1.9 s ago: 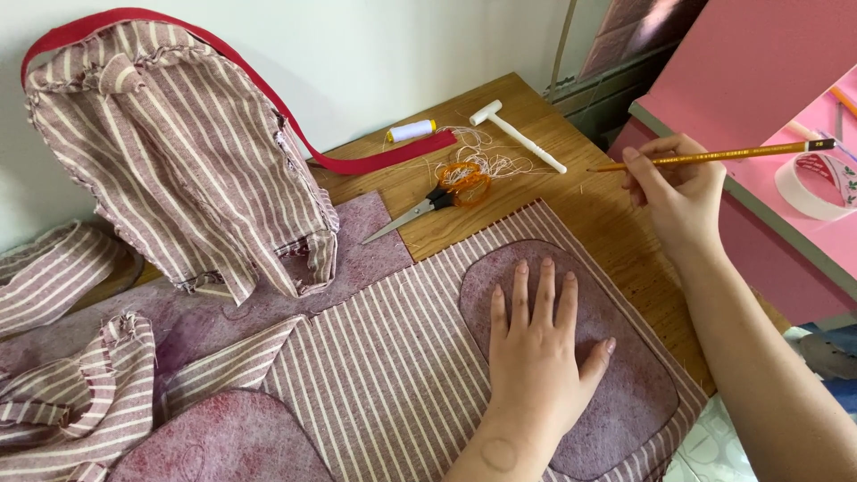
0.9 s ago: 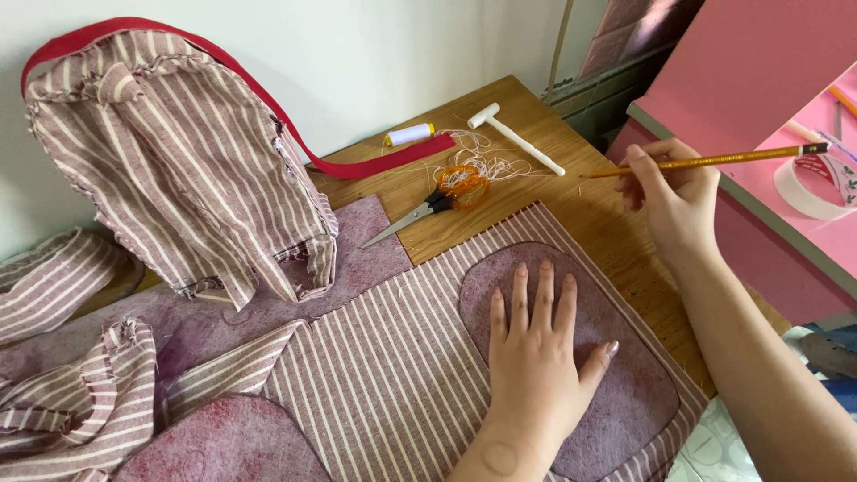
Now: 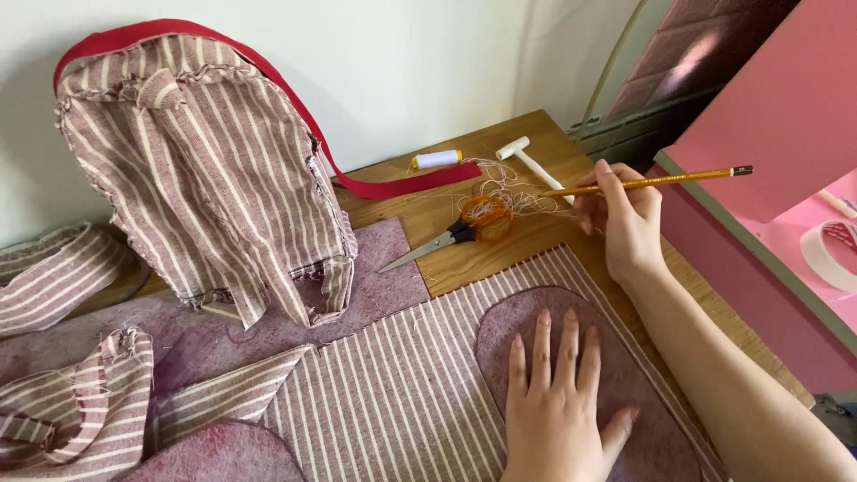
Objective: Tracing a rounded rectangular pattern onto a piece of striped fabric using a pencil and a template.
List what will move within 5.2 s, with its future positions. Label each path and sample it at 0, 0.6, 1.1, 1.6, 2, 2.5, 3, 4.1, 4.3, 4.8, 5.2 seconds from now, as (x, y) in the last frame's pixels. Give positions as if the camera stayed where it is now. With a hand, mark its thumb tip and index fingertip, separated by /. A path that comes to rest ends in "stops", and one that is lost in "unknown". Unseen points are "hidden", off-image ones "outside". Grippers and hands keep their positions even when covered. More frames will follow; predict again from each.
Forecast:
orange pencil with dark end: (643, 183) (637, 185) (636, 186) (635, 185) (621, 195) (593, 235) (583, 246) (591, 244) (595, 242) (601, 238) (604, 237)
right hand: (601, 162)/(586, 188) (587, 171)/(575, 198) (587, 172)/(574, 199) (586, 171)/(573, 200) (571, 191)/(549, 205) (499, 268)/(525, 281) (490, 274)/(518, 290) (497, 274)/(536, 288) (500, 271)/(537, 287) (506, 266)/(548, 282) (511, 265)/(554, 279)

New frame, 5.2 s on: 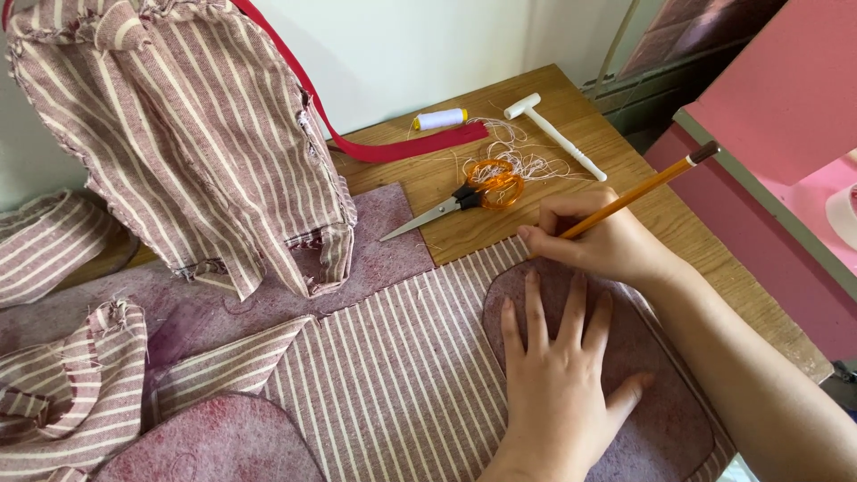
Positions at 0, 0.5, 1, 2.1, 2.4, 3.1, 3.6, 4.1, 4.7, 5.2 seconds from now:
orange pencil with dark end: (623, 202) (629, 200) (637, 195) (639, 193) (629, 192) (623, 212) (631, 207) (642, 201) (647, 197) (657, 211)
right hand: (520, 233)/(566, 247) (530, 229)/(574, 244) (538, 229)/(584, 242) (554, 227)/(601, 239) (542, 229)/(586, 242) (526, 239)/(566, 253) (526, 239)/(567, 251) (538, 232)/(585, 245) (556, 230)/(601, 242) (559, 239)/(599, 249)

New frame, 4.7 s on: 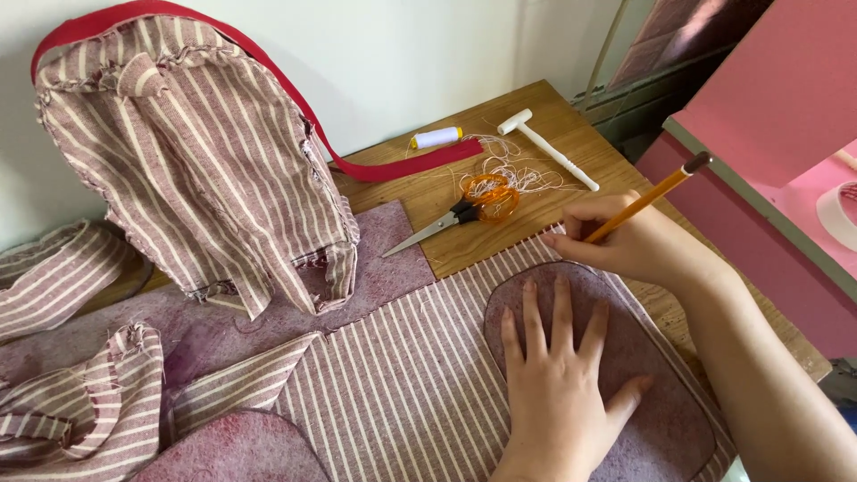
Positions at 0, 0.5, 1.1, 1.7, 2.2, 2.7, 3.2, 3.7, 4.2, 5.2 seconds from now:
orange pencil with dark end: (636, 206) (646, 219) (662, 220) (775, 236) (751, 243) (705, 229) (694, 232) (679, 234) (677, 236) (686, 240)
left hand: (648, 382)/(601, 304) (649, 381)/(601, 307) (650, 382)/(599, 308) (658, 375)/(602, 305) (665, 361)/(596, 307) (641, 344)/(593, 290) stops
right hand: (551, 240)/(594, 251) (554, 249)/(594, 257) (555, 256)/(602, 260) (678, 180)/(647, 223) (653, 187)/(671, 197) (649, 194)/(621, 211) (615, 219)/(620, 243) (606, 224)/(612, 245) (603, 228)/(611, 248) (612, 227)/(631, 258)

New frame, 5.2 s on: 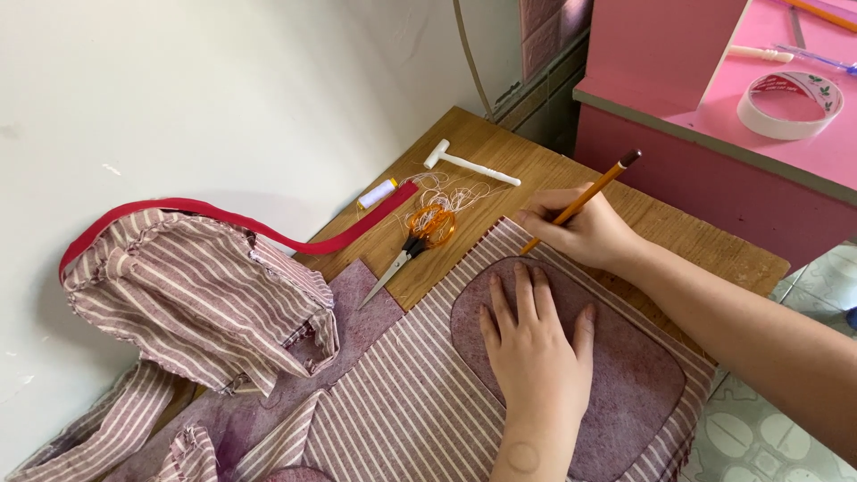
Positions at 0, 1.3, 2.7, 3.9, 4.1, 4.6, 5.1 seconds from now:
orange pencil with dark end: (580, 204) (585, 205) (586, 211) (581, 215) (580, 216) (659, 189) (632, 212)
right hand: (516, 216)/(544, 235) (533, 225)/(559, 240) (539, 235)/(565, 247) (543, 240)/(582, 252) (544, 240)/(583, 251) (584, 184)/(560, 208) (550, 230)/(554, 248)

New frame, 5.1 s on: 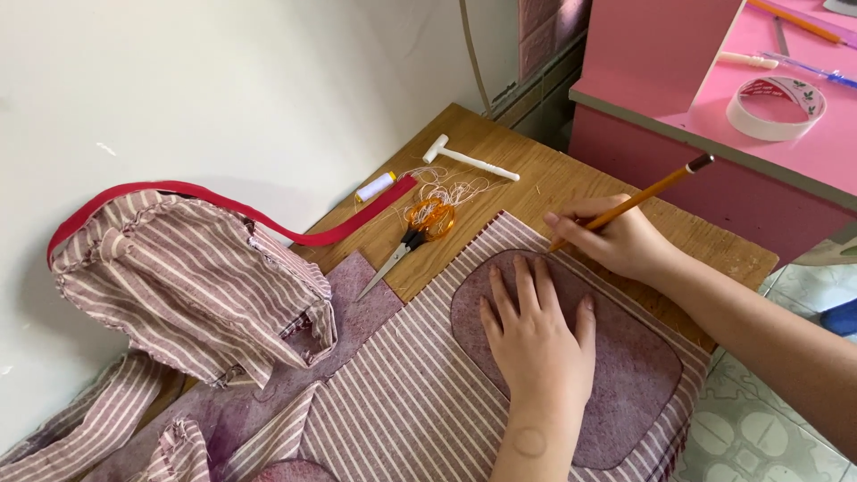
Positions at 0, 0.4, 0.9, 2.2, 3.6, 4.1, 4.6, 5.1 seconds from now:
orange pencil with dark end: (629, 205) (627, 209) (632, 211) (641, 222) (645, 217) (640, 218) stops
left hand: (588, 298)/(536, 259) (588, 298)/(536, 258) (587, 299)/(537, 258) (589, 298)/(537, 259) (588, 304)/(563, 280) (588, 304)/(560, 290) stops
right hand: (550, 222)/(552, 240) (547, 226)/(544, 232) (550, 230)/(547, 235) (557, 243)/(582, 260) (561, 236)/(588, 256) (556, 236)/(593, 255) (556, 239)/(594, 257) (560, 244)/(593, 261)

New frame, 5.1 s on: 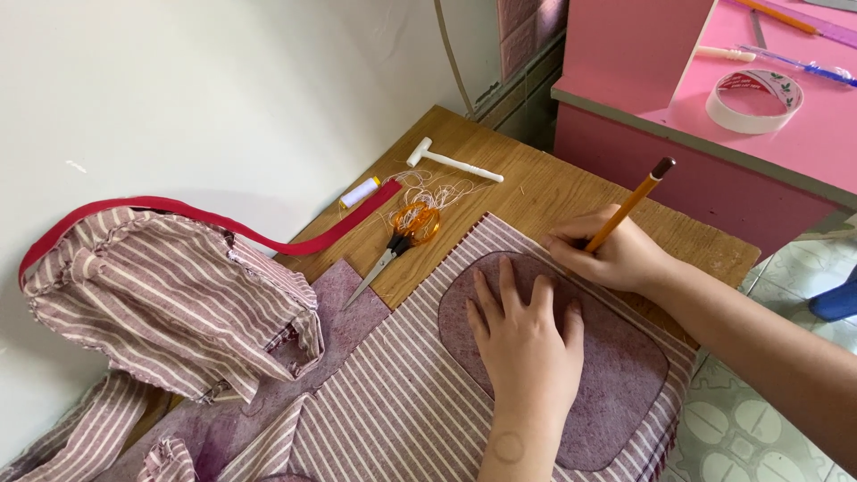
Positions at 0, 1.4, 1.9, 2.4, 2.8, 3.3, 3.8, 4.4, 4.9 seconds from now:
orange pencil with dark end: (620, 217) (610, 214) (607, 215) (608, 213) (612, 213) (649, 189) (676, 225) (657, 230) (658, 233)
right hand: (545, 244)/(578, 260) (552, 251)/(584, 266) (553, 252)/(574, 268) (548, 247)/(582, 263) (545, 246)/(575, 260) (557, 214)/(574, 230) (588, 224)/(594, 248) (574, 232)/(589, 264) (570, 238)/(585, 267)

